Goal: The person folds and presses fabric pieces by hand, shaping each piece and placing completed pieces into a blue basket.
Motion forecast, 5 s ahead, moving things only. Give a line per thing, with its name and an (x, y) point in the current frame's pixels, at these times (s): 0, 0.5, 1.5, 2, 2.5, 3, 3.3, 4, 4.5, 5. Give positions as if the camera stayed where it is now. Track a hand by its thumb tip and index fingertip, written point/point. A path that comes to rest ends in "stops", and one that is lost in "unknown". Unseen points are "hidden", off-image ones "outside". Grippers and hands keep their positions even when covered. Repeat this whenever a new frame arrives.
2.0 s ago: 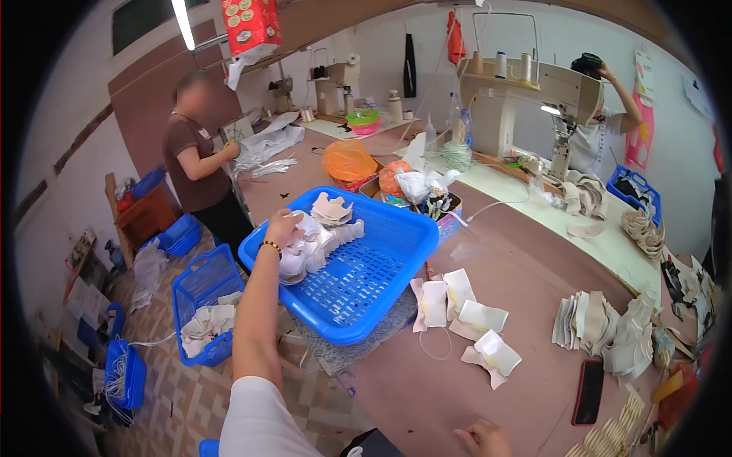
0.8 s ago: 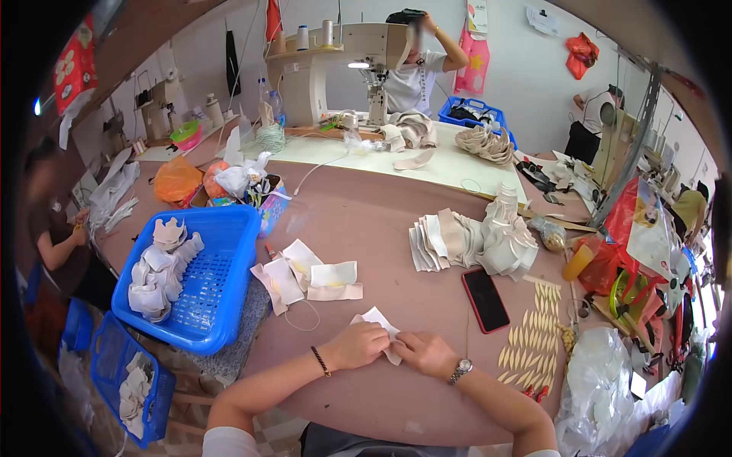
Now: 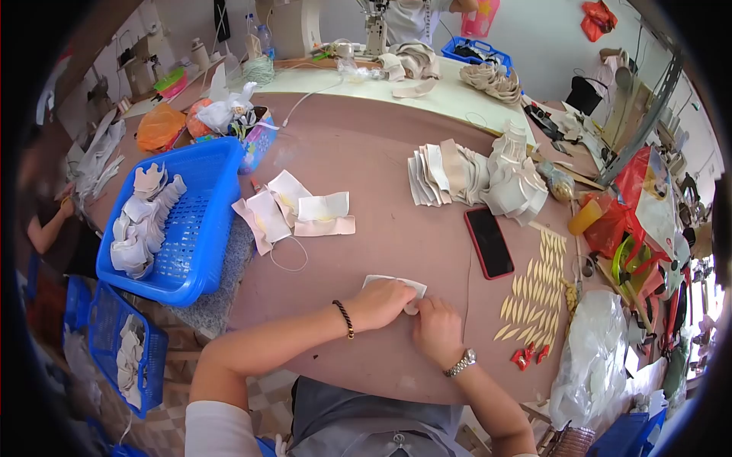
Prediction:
white and beige fabric piece: (400, 290) (392, 281) (384, 278) (402, 283) (417, 287) (412, 286) (411, 286) (413, 285) (411, 283) (401, 279)
left hand: (399, 305)/(403, 303) (409, 301)/(410, 300) (410, 303)/(412, 299) (403, 298)/(406, 294) (401, 294)/(400, 288) (390, 295)/(391, 284) (384, 293)/(389, 286) (388, 288)/(393, 286) (384, 285)/(388, 285) (382, 286)/(376, 279)
right hand: (417, 315)/(420, 312) (417, 307)/(419, 320) (418, 322)/(422, 309) (408, 332)/(411, 306) (406, 328)/(408, 303) (407, 324)/(402, 302) (408, 321)/(401, 301) (406, 318)/(401, 303) (403, 317)/(396, 298) (396, 313)/(390, 297)

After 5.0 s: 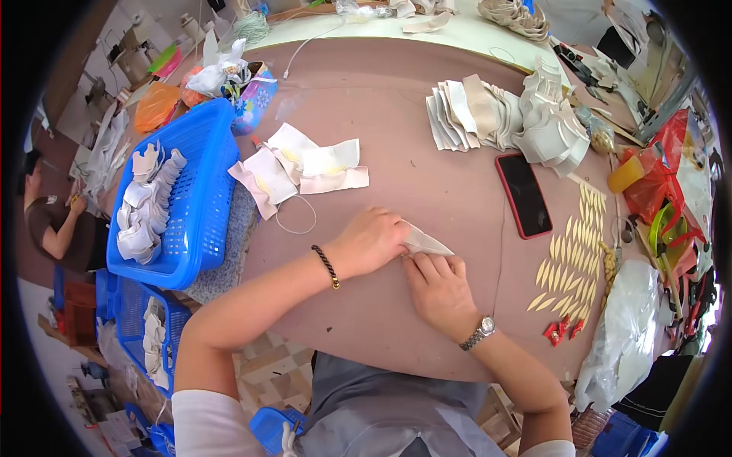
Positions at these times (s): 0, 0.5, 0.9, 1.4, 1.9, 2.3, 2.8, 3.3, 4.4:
white and beige fabric piece: (422, 240) (423, 239) (425, 240) (417, 236) (415, 237) (413, 238) (424, 301) (417, 302) (357, 277)
left hand: (401, 247)/(393, 239) (396, 243)/(392, 235) (394, 241)/(390, 232) (388, 241)/(383, 232) (385, 244)/(380, 242) (376, 243)/(356, 230) (403, 325)/(423, 312) (403, 317)/(419, 309) (329, 266)/(348, 265)
right hand: (418, 279)/(411, 260) (412, 277)/(405, 253) (408, 281)/(406, 254) (404, 272)/(403, 248) (404, 272)/(404, 246) (403, 274)/(404, 247) (443, 314)/(432, 309) (428, 276)/(440, 271) (402, 292)/(395, 294)

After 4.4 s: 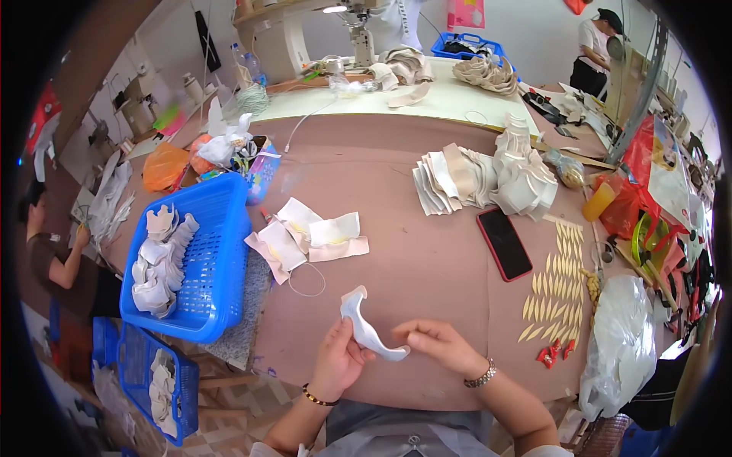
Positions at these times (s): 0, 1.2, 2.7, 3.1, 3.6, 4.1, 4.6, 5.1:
white and beige fabric piece: (366, 329) (145, 220) (160, 221) stops
white and beige fabric piece: (336, 236) (336, 236) (401, 303) (415, 302) (419, 307) (404, 296) (404, 297) (399, 292)
left hand: (343, 321)/(358, 319) (123, 231)/(133, 230) (403, 333)/(406, 327) (417, 321)/(415, 318) (422, 320)/(423, 314) (435, 318)/(436, 312) (434, 318)/(434, 313) (428, 317)/(428, 314)
right hand: (405, 336)/(399, 339) (390, 337)/(383, 337) (431, 333)/(420, 323) (431, 330)/(432, 326) (436, 330)/(446, 332) (439, 325)/(439, 333) (442, 324)/(449, 335) (435, 346)/(435, 324)

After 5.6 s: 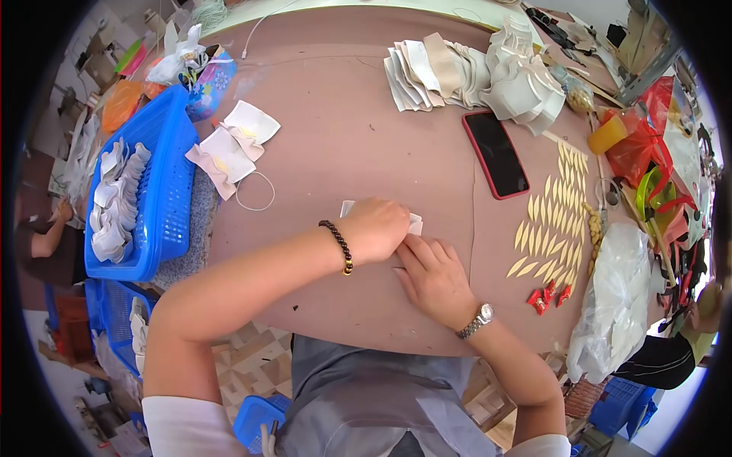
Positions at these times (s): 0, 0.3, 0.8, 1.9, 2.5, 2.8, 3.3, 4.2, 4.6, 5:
white and beige fabric piece: (389, 217) (386, 217) (397, 222) (395, 223) (385, 223) (391, 222) (380, 221) (371, 219) (390, 239) (396, 253)
left hand: (386, 236)/(391, 227) (393, 242)/(395, 231) (367, 235)/(369, 231) (364, 232)/(360, 225) (360, 233)/(357, 222) (357, 231)/(357, 222) (351, 230)/(341, 222) (333, 235)/(323, 216) (361, 294)/(374, 270) (375, 263)/(398, 255)
right hand: (404, 274)/(401, 244) (404, 272)/(399, 254) (403, 272)/(393, 243) (383, 271)/(374, 244) (378, 272)/(370, 243) (374, 266)/(369, 239) (369, 263)/(363, 236) (369, 258)/(360, 232) (388, 270)/(379, 252) (403, 243)/(405, 229)

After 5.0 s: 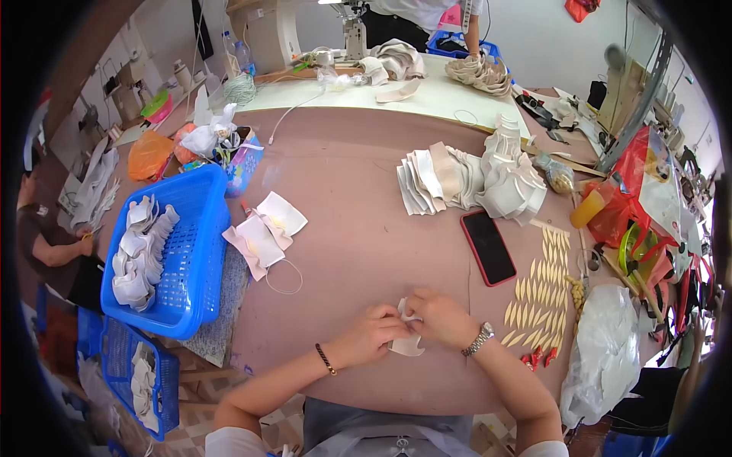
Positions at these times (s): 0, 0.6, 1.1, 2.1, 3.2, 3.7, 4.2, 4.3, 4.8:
white and beige fabric piece: (406, 334) (399, 343) (396, 345) (396, 353) (377, 332) (375, 336) (361, 341) (364, 343) (377, 352)
left hand: (389, 342)/(408, 336) (380, 359)/(398, 352) (382, 359)/(396, 350) (378, 373)/(396, 357) (389, 358)/(393, 345) (375, 367)/(382, 356) (354, 374)/(364, 369) (355, 371)/(363, 365) (358, 363)/(362, 354)
right hand: (412, 326)/(414, 315) (407, 331)/(406, 318) (411, 335)/(416, 325) (402, 332)/(403, 318) (399, 363)/(401, 354) (387, 365)/(386, 353) (380, 370)/(375, 354) (380, 369)/(374, 352) (406, 369)/(392, 352)

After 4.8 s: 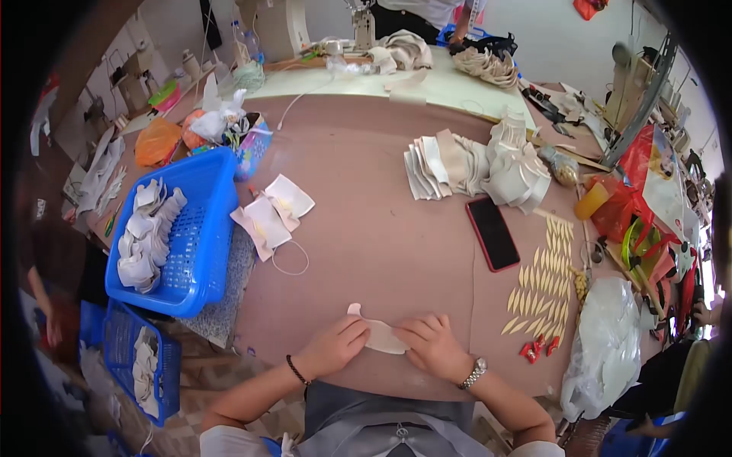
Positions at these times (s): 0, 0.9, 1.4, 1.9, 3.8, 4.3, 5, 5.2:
white and beige fabric piece: (381, 334) (389, 335) (381, 334) (390, 323) (366, 299) (389, 321) (367, 333) (330, 320)
left hand: (361, 345)/(366, 335) (379, 349)/(382, 340) (376, 344)/(381, 334) (396, 346)/(393, 327) (378, 349)/(371, 338) (385, 350)/(382, 344) (345, 351)/(349, 349) (311, 348)/(309, 316)
right hand: (409, 352)/(396, 334) (392, 352)/(391, 343) (382, 331)/(382, 337) (404, 297)/(395, 306) (373, 319)/(362, 303) (406, 307)/(390, 299) (384, 318)/(379, 314) (385, 305)/(368, 310)

